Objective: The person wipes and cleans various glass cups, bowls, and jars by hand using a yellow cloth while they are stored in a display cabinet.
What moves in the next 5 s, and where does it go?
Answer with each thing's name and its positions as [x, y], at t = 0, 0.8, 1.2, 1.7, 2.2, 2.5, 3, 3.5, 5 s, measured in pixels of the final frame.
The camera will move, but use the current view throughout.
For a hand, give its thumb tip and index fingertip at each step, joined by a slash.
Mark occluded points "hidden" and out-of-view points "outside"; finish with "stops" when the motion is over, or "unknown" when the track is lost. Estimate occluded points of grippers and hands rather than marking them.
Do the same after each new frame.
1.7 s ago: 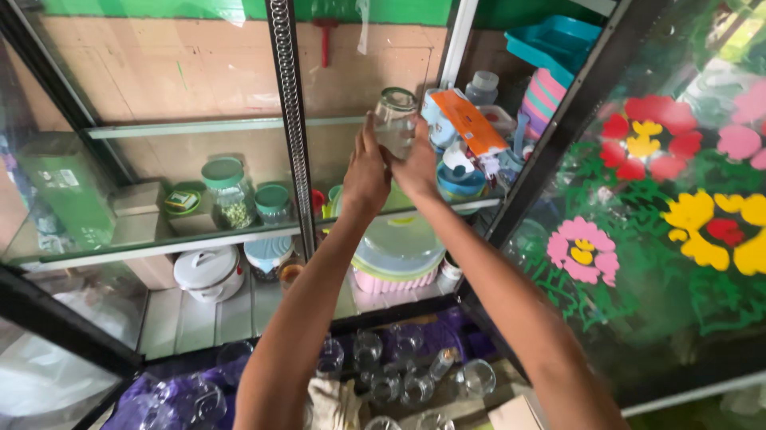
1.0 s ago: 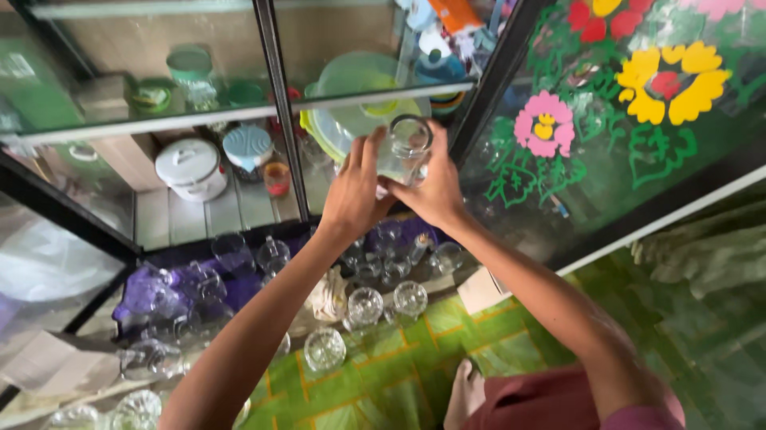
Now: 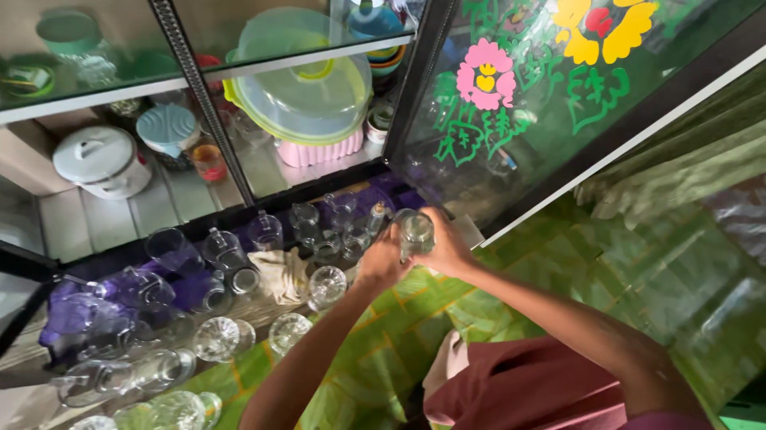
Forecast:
clear drinking glass: [414, 233] [413, 259] [411, 252] stops
small clear spray bottle with gold top: [375, 220] [375, 220] [375, 220] [383, 206] [380, 166] [323, 118] [98, 138] [68, 98] [212, 51]
left hand: [411, 260]/[394, 223] [404, 266]/[407, 243] [402, 256]/[408, 234] [373, 217]/[374, 196] [380, 183]/[378, 153] [331, 136]/[308, 97] [114, 174]/[38, 145] [148, 182]/[77, 155] [240, 139]/[207, 96]
right hand: [411, 256]/[419, 213] [411, 271]/[413, 241] [409, 263]/[408, 235] [386, 202]/[386, 186] [383, 153]/[383, 149] [326, 98]/[324, 85] [86, 154]/[64, 107] [8, 112]/outside [172, 47]/outside

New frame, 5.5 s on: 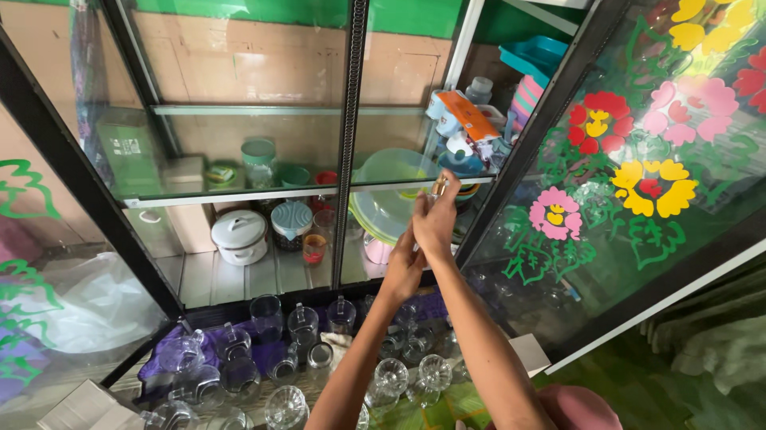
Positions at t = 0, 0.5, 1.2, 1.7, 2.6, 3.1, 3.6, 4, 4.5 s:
small clear spray bottle with gold top: [437, 195] [418, 194] [332, 192] [392, 272] [437, 308] [425, 307] [425, 316] stops
left hand: [423, 248]/[414, 213] [419, 247]/[408, 217] [349, 249]/[338, 227] [379, 278]/[378, 255] [439, 302]/[440, 297] [428, 300]/[427, 296] [345, 335]/[338, 320] [339, 357]/[333, 352] [330, 338]/[336, 316]
right hand: [422, 193]/[446, 171] [406, 192]/[426, 165] [315, 191]/[331, 157] [383, 256]/[397, 230] [434, 287]/[433, 292] [425, 303]/[425, 293] [352, 332]/[345, 327] [340, 357]/[342, 360] [347, 332]/[345, 330]

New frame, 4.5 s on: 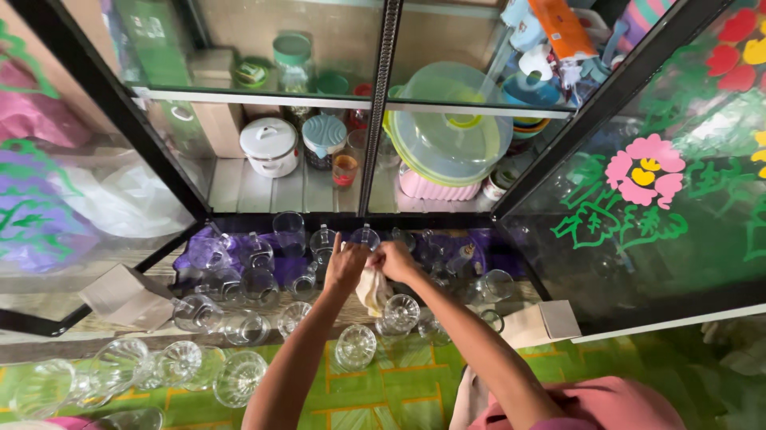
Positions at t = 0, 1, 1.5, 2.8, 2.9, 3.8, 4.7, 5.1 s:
pale yellow cloth: [372, 287] [278, 255] [267, 251] [258, 218] [259, 227] [274, 229] [271, 224] [278, 228]
left hand: [355, 265]/[364, 246] [262, 204]/[255, 190] [236, 206]/[240, 196] [184, 193]/[185, 183] [187, 198]/[185, 183] [210, 233]/[222, 212] [212, 217]/[210, 204] [245, 247]/[242, 205]
right hand: [373, 263]/[371, 260] [296, 205]/[291, 193] [293, 222]/[307, 222] [326, 185]/[324, 177] [327, 189]/[331, 155] [338, 205]/[329, 197] [329, 208]/[331, 192] [313, 193]/[311, 191]

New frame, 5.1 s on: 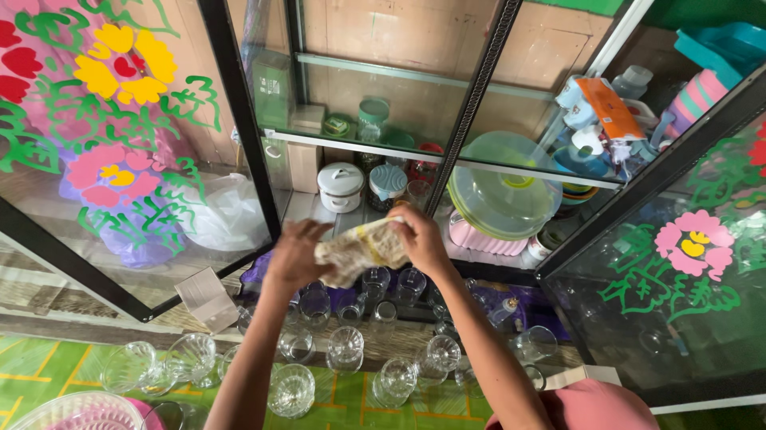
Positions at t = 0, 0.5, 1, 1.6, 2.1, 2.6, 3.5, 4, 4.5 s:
pale yellow cloth: [363, 248] [347, 265] [351, 265] [361, 256] [360, 242] [354, 152] [374, 111] [299, 110] [347, 118]
left hand: [328, 262]/[332, 226] [346, 253]/[345, 246] [337, 261]/[338, 230] [324, 240]/[341, 239] [347, 255]/[347, 212] [341, 180]/[335, 132] [358, 141]/[361, 109] [291, 136]/[287, 107] [343, 143]/[339, 116]
right hand: [391, 224]/[390, 222] [371, 234]/[399, 186] [370, 262]/[368, 254] [379, 252]/[372, 255] [392, 237]/[368, 231] [381, 153]/[375, 146] [365, 151]/[372, 112] [301, 134]/[296, 107] [353, 151]/[350, 121]

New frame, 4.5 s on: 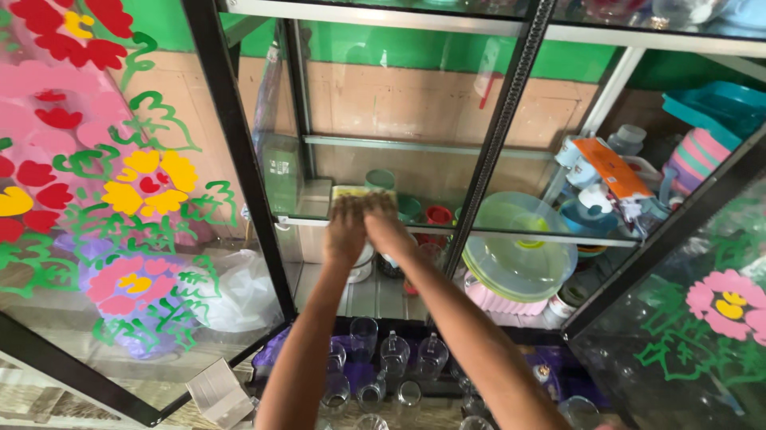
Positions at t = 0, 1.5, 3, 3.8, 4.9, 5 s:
pale yellow cloth: [363, 198] [375, 185] [385, 172] [384, 199] [315, 168] [316, 170]
left hand: [360, 222]/[355, 197] [371, 204]/[366, 185] [379, 184]/[375, 169] [369, 220]/[370, 198] [310, 191]/[305, 170] [311, 191]/[305, 169]
right hand: [370, 229]/[366, 200] [381, 208]/[372, 184] [382, 186]/[379, 167] [385, 223]/[381, 197] [325, 188]/[311, 168] [324, 189]/[311, 170]

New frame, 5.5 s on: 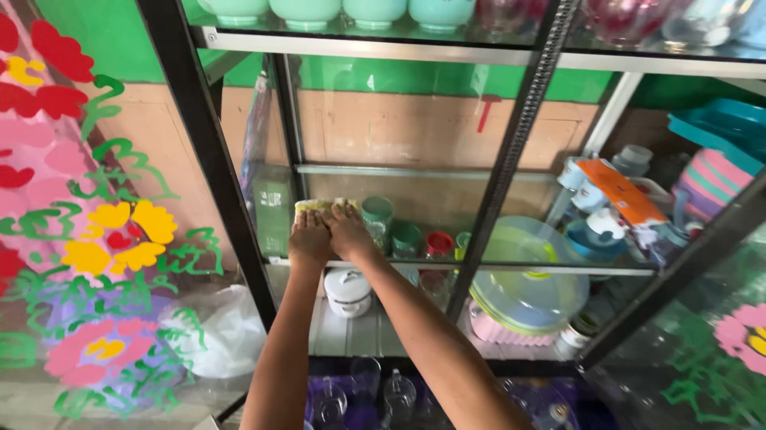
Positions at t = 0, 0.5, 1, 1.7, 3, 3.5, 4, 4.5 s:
pale yellow cloth: [327, 211] [356, 221] [358, 209] [384, 216] [407, 207] [397, 220] [316, 229] [316, 231]
left hand: [325, 233]/[315, 211] [349, 242]/[343, 220] [357, 232]/[347, 207] [374, 241]/[373, 217] [397, 227]/[397, 204] [382, 244]/[385, 221] [296, 257]/[300, 232] [310, 259]/[302, 233]
right hand: [330, 233]/[321, 209] [364, 242]/[348, 221] [362, 232]/[354, 207] [392, 238]/[383, 213] [410, 226]/[404, 202] [397, 240]/[394, 217] [314, 249]/[313, 227] [324, 253]/[315, 234]

